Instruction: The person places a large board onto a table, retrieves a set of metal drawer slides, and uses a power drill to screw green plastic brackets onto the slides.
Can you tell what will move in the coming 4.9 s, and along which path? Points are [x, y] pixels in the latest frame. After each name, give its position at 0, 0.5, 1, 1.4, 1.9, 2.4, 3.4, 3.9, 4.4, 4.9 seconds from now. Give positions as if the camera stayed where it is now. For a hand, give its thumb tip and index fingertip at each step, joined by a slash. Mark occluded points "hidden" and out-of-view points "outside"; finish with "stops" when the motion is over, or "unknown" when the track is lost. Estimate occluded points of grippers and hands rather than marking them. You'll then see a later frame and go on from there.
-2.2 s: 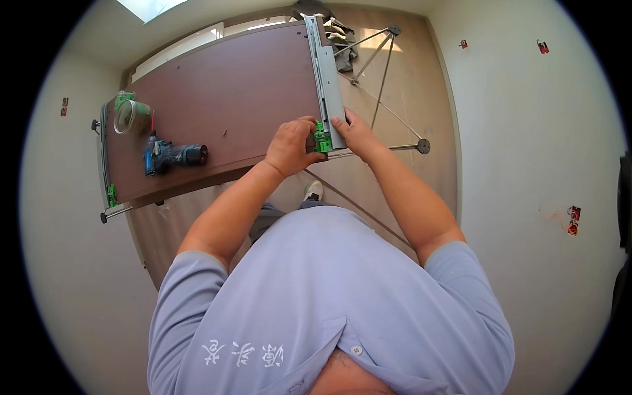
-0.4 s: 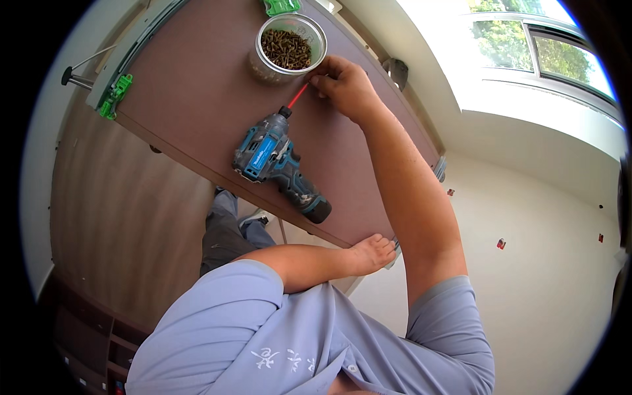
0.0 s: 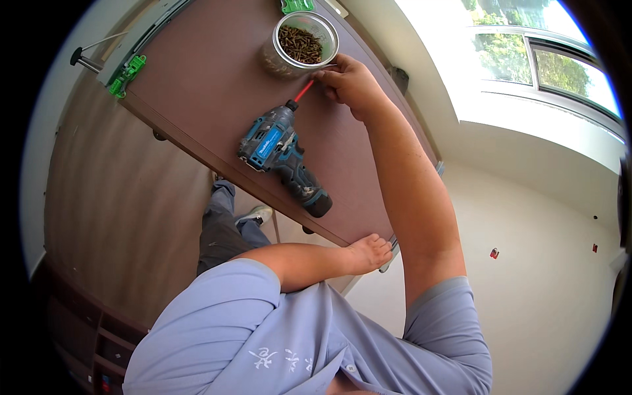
blue and black cordless drill: [279, 153] [279, 153] [276, 150] [445, 299] [411, 313] [412, 302] [404, 296] [407, 297] [414, 296] [415, 296]
small screw: [315, 77] [319, 75] [317, 83] [451, 237] [418, 269] [404, 264] [399, 260] [402, 262] [405, 268] hidden
left hand: [376, 259]/[379, 256] [379, 256]/[386, 251] [374, 249]/[374, 242] [357, 253]/[371, 239] [353, 251]/[370, 241] [355, 253]/[370, 244] [355, 252]/[375, 231] [353, 253]/[374, 234] [356, 256]/[377, 239] [362, 258]/[381, 240]
right hand: [317, 74]/[316, 65] [323, 78]/[326, 79] [283, 181]/[302, 125] [425, 308]/[441, 283] [399, 318]/[406, 300] [400, 309]/[405, 296] [391, 305]/[396, 291] [395, 305]/[397, 297] [403, 305]/[402, 299] [407, 307]/[406, 299]

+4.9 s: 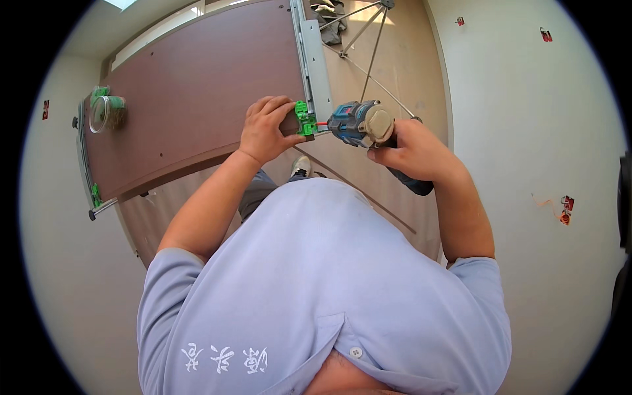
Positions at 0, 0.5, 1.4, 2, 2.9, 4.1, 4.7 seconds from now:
blue and black cordless drill: [365, 128] [345, 127] [338, 131] [308, 125] [348, 144] [263, 207] [289, 210]
right hand: [372, 154]/[374, 143] [357, 151]/[359, 139] [348, 154]/[351, 145] [324, 146]/[328, 138] [342, 166]/[338, 142] [250, 223]/[257, 198] [282, 238]/[279, 210]

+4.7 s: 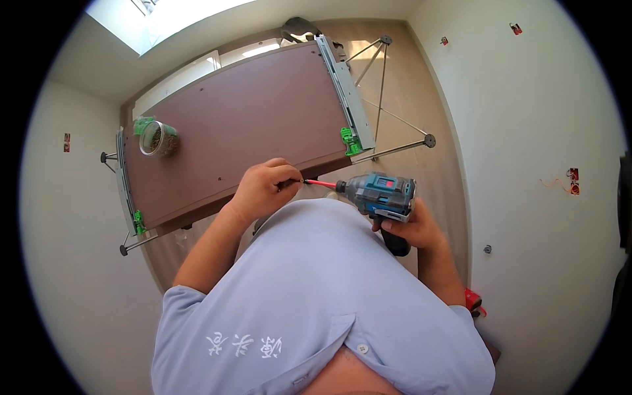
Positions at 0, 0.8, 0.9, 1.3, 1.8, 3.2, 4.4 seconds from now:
blue and black cordless drill: [383, 200] [424, 163] [427, 158] [405, 158] [388, 154] [345, 198] [393, 186]
small screw: [301, 181] [372, 145] [374, 139] [355, 150] [346, 152] hidden hidden
small screw: hidden hidden hidden hidden hidden [152, 144] [291, 160]
left hand: [297, 185]/[297, 182] [344, 160]/[339, 129] [345, 158]/[339, 128] [345, 157]/[338, 128] [348, 157]/[339, 128] [152, 151]/[151, 147] [284, 156]/[288, 155]
right hand: [380, 226]/[374, 203] [423, 182]/[418, 171] [425, 177]/[417, 161] [405, 178]/[398, 168] [393, 172]/[392, 166] [351, 212]/[348, 199] [386, 211]/[384, 197]

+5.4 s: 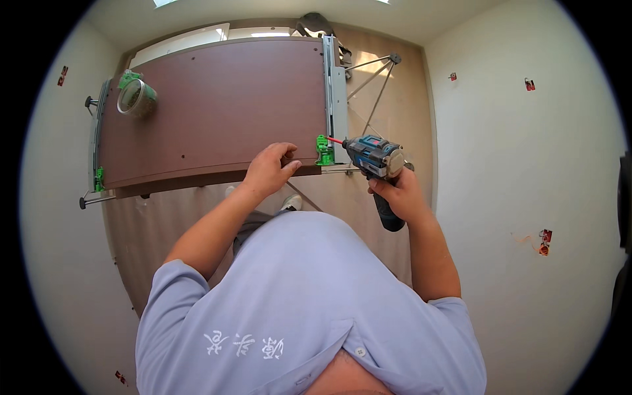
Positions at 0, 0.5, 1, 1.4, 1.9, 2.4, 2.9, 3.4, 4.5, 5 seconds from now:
blue and black cordless drill: [378, 164] [359, 143] [346, 130] [361, 126] [239, 128] [229, 124] stops
metal drawer slide: [336, 101] [336, 101] [336, 101] [336, 101] [336, 101] [336, 101] [336, 94] [332, 97] [334, 88] [293, 103]
left hand: [298, 162]/[295, 149] [280, 160]/[278, 139] [280, 161]/[278, 139] [280, 164]/[279, 139] [198, 171]/[202, 157] [176, 172]/[178, 161] [281, 174]/[289, 154] [312, 163]/[321, 138] [293, 183]/[292, 161] [179, 191]/[181, 178]
right hand: [371, 182]/[371, 177] [361, 163]/[364, 158] [357, 150]/[361, 143] [365, 148]/[366, 142] [263, 146]/[261, 112] [290, 126]/[300, 107] [326, 128]/[349, 122] [320, 129]/[344, 118] [337, 103]/[325, 106] [296, 127]/[295, 123]

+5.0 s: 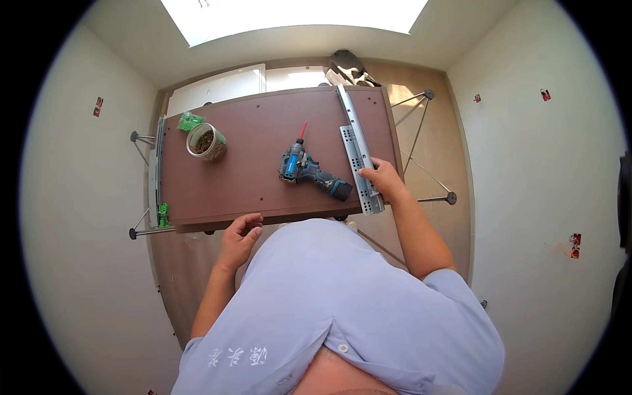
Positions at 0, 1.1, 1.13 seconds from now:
metal drawer slide: [358, 150] [338, 149] [338, 149]
left hand: [259, 230]/[259, 217] [153, 201]/[147, 196] [154, 195]/[146, 189]
right hand: [361, 171]/[359, 166] [245, 219]/[238, 210] [234, 221]/[227, 211]

